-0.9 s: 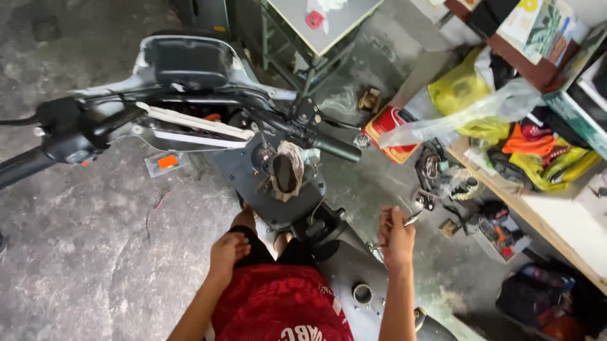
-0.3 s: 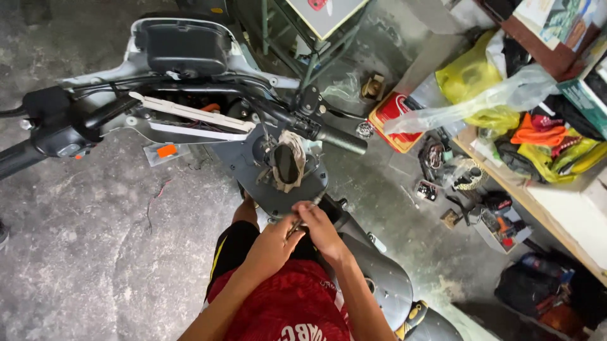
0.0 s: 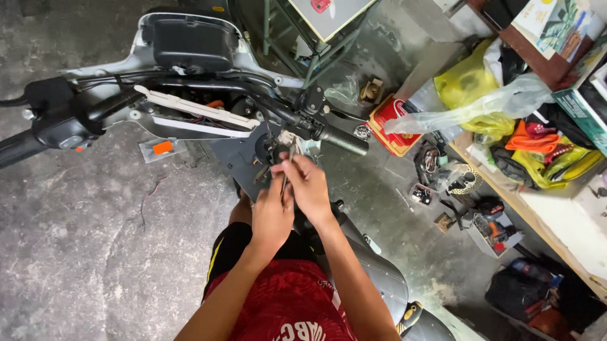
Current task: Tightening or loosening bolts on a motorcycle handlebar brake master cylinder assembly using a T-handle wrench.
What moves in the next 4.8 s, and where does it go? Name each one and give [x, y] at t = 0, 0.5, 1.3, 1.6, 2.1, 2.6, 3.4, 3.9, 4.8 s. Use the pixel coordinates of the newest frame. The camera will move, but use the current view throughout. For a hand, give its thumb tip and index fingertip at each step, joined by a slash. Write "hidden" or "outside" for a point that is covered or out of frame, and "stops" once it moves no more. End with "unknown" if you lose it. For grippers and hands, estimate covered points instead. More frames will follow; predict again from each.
metal T-handle wrench: [284, 186] [288, 173] [288, 170] [285, 171] [288, 165] [294, 188] [295, 186] [295, 188] [293, 182]
left hand: [291, 188]/[282, 169] [293, 179]/[287, 167] [274, 210]/[270, 190] [277, 197]/[269, 172] [274, 189]/[305, 216] [301, 138]/[290, 144] [294, 126]/[291, 129] [295, 123]/[291, 122] [294, 135]/[290, 131]
right hand: [285, 165]/[281, 159] [291, 152]/[284, 148] [290, 155]/[291, 152] [290, 152]/[291, 150] [294, 156]/[283, 149] [293, 155]/[286, 149] [311, 155]/[331, 89] [313, 140]/[316, 74] [313, 140]/[318, 77]

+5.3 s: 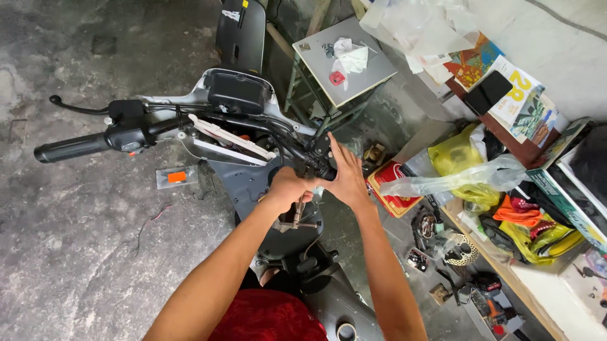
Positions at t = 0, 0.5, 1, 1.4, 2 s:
metal T-handle wrench: [299, 209] [295, 206] [300, 214] [297, 221] [260, 219]
left hand: [318, 177]/[314, 184] [309, 177]/[306, 174] [306, 176]/[308, 172] [307, 194]/[313, 196] [255, 234]/[255, 227]
right hand: [318, 184]/[331, 132] [320, 183]/[330, 134] [321, 184]/[331, 136] [318, 186]/[333, 136] [321, 192]/[345, 141]

